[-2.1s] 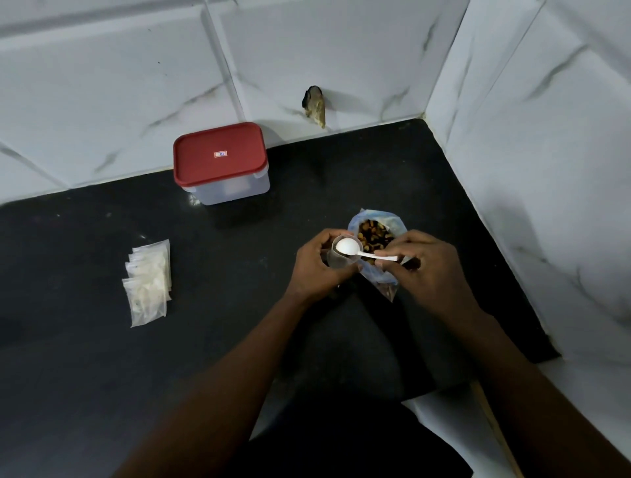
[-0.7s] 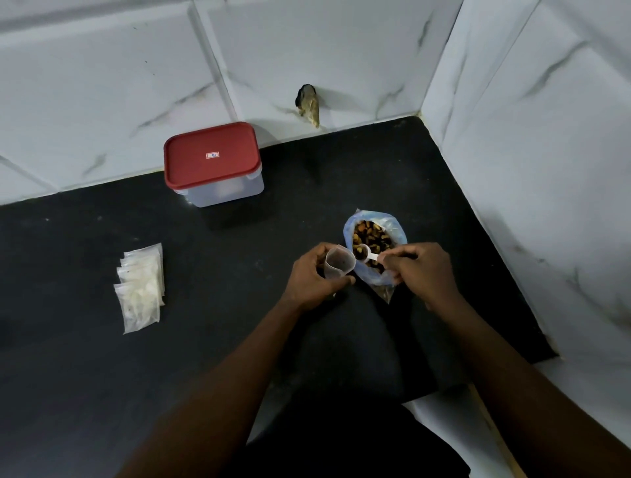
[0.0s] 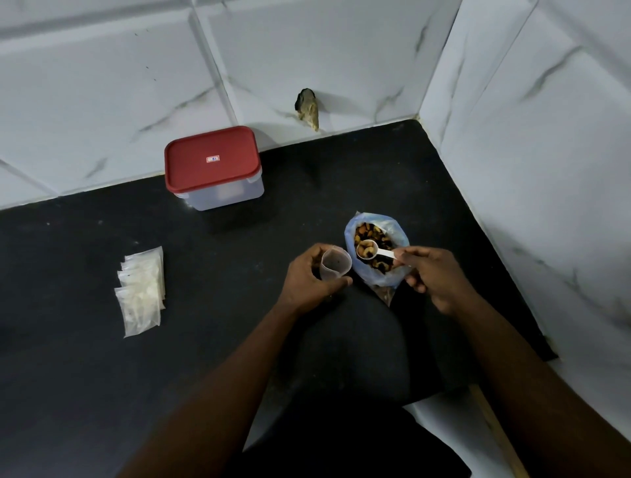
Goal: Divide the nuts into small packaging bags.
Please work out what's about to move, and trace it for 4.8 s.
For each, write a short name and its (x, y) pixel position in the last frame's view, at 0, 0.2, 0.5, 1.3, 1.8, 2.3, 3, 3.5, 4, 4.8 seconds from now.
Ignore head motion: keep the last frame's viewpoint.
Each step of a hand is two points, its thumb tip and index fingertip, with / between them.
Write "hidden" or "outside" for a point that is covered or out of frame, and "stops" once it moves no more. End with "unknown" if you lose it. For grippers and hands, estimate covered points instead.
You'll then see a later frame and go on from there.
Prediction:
white plastic measuring spoon: (380, 252) (378, 246) (359, 253) (379, 239) (369, 246) (374, 247) (378, 251) (371, 254) (375, 253) (375, 249)
right hand: (398, 255)/(392, 255) (396, 250)/(392, 252) (380, 257)/(373, 252) (395, 250)/(394, 243) (380, 252)/(376, 249) (385, 257)/(381, 250) (385, 251)/(384, 245) (374, 255)/(372, 251) (389, 253)/(382, 250) (388, 248)/(384, 244)

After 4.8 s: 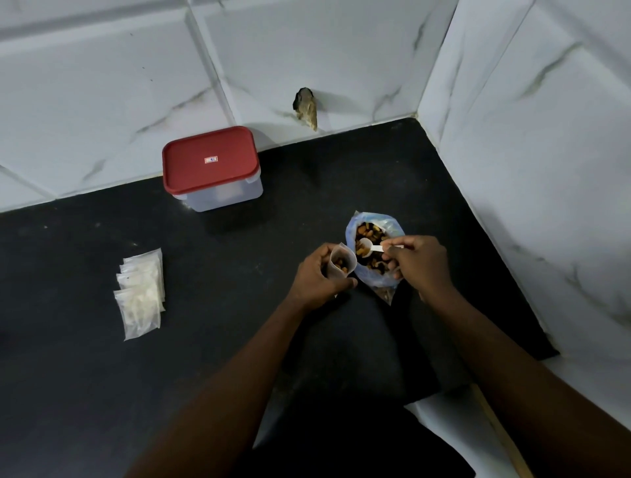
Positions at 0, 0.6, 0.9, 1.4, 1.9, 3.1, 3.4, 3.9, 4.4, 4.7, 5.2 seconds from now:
white plastic measuring spoon: (376, 248) (376, 244) (376, 243) (376, 247) (374, 245) (352, 261) (357, 261) (387, 246) (378, 245) (369, 253) (374, 252)
right hand: (389, 247)/(384, 243) (389, 247)/(385, 241) (387, 245)/(383, 240) (386, 247)/(383, 243) (385, 243)/(380, 239) (365, 269)/(362, 259) (372, 269)/(370, 258) (399, 253)/(398, 245) (383, 249)/(383, 239) (374, 256)/(371, 249) (385, 253)/(380, 247)

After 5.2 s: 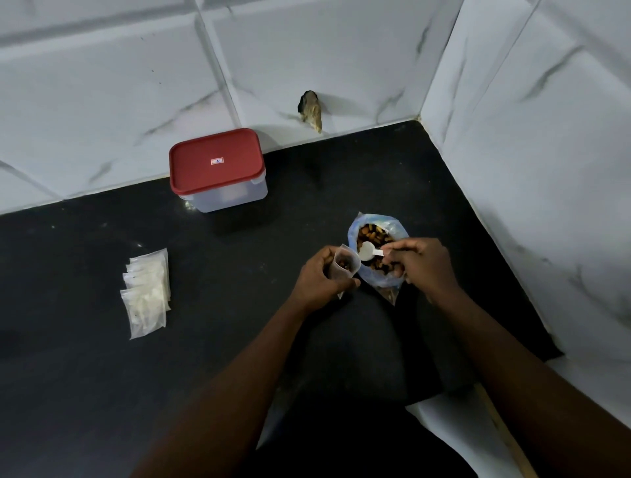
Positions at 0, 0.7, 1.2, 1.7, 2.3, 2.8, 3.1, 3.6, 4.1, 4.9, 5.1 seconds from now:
white plastic measuring spoon: (378, 252) (381, 243) (385, 236) (377, 239) (389, 239) (383, 249) (387, 244) (376, 252) (381, 249) (389, 236) (373, 238)
right hand: (389, 253)/(384, 247) (391, 248)/(388, 241) (393, 244)/(393, 234) (385, 244)/(386, 244) (403, 246)/(400, 243) (391, 249)/(388, 247) (396, 244)/(394, 239) (377, 253)/(375, 249) (393, 246)/(389, 245) (405, 238)/(400, 234) (391, 241)/(385, 236)

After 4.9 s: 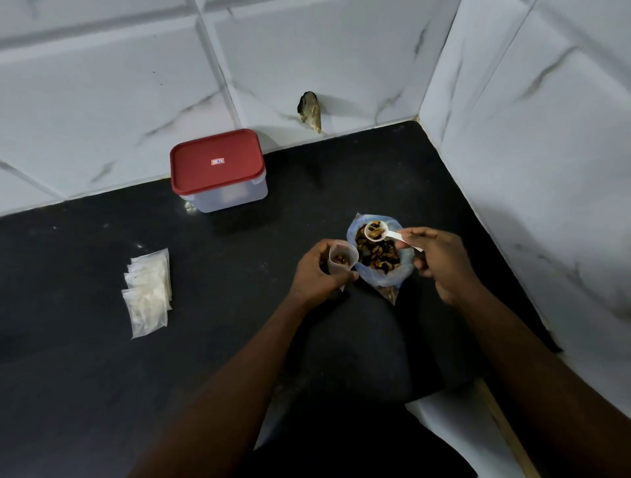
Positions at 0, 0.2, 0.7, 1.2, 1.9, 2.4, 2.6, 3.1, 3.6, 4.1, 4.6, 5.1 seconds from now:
white plastic measuring spoon: (388, 235) (373, 237) (357, 259) (383, 255) stops
small clear zip bag: (342, 263) (343, 263) (341, 268) (341, 270) (322, 288) (268, 297) (248, 297) (214, 299) (219, 288) (221, 270) (222, 260) (221, 257)
left hand: (353, 274)/(347, 248) (355, 275)/(347, 248) (352, 281)/(346, 255) (346, 279)/(345, 252) (321, 276)/(323, 277) (262, 283)/(264, 293) (241, 283)/(244, 292) (207, 286)/(212, 285) (201, 277)/(209, 281) (202, 260)/(207, 260) (202, 248)/(206, 248) (193, 249)/(194, 243)
right hand: (405, 236)/(399, 233) (390, 239)/(384, 234) (367, 269)/(365, 257) (386, 262)/(386, 251) (337, 276)/(338, 263) (281, 280)/(278, 281) (258, 278)/(256, 282) (216, 283)/(217, 285) (223, 270)/(225, 273) (222, 253)/(225, 253) (222, 241)/(222, 241) (226, 238)/(231, 228)

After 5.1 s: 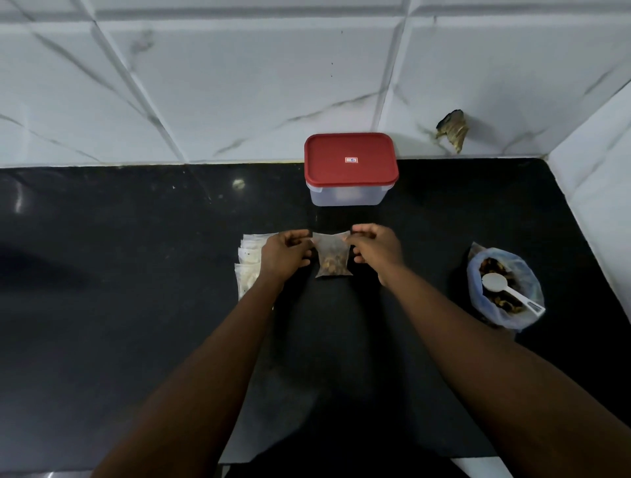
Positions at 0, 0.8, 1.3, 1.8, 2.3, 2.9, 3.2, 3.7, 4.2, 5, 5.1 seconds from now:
white plastic measuring spoon: (508, 290) (508, 290) (508, 290) (508, 290) (508, 290) (508, 290) (508, 290) (508, 291) (515, 281) (502, 272) (503, 276)
small clear zip bag: (248, 280) (259, 286) (258, 285) (293, 269) (367, 290) (417, 297) (427, 293) (453, 289) (462, 292) stops
left hand: (309, 240)/(308, 234) (245, 277)/(233, 265) (237, 277)/(233, 265) (312, 288)/(292, 247) (387, 318)/(378, 265) (447, 319)/(437, 287) (459, 314)/(445, 280) (481, 309)/(464, 275) (491, 313)/(473, 278) stops
right hand: (347, 237)/(350, 229) (276, 276)/(279, 269) (264, 275)/(273, 264) (302, 268)/(305, 277) (372, 293)/(371, 283) (422, 300)/(417, 294) (441, 296)/(443, 289) (526, 287)/(531, 278) (536, 293)/(541, 293) (519, 281)/(518, 276) (520, 290)/(510, 287)

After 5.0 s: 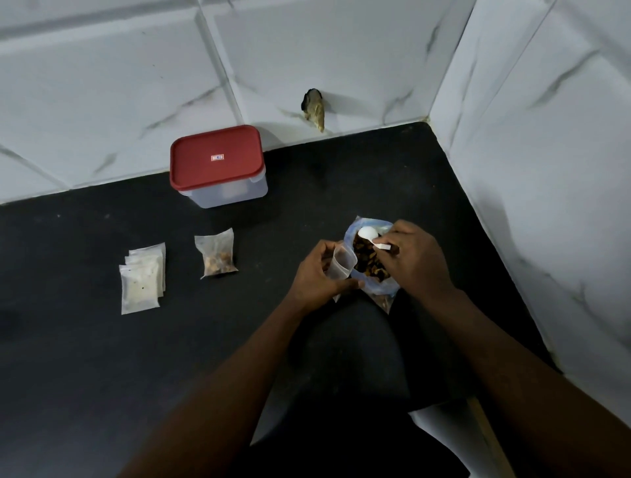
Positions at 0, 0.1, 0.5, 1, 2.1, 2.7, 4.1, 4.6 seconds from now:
white plastic measuring spoon: (376, 241) (371, 246) (381, 246) (378, 254) (376, 259) (382, 261) (356, 259) (347, 268)
right hand: (380, 248)/(384, 242) (370, 258)/(376, 255) (391, 252)/(387, 245) (385, 261)/(383, 253) (380, 260)/(379, 254) (392, 258)/(390, 256) (372, 261)/(368, 257) (361, 280)/(357, 271)

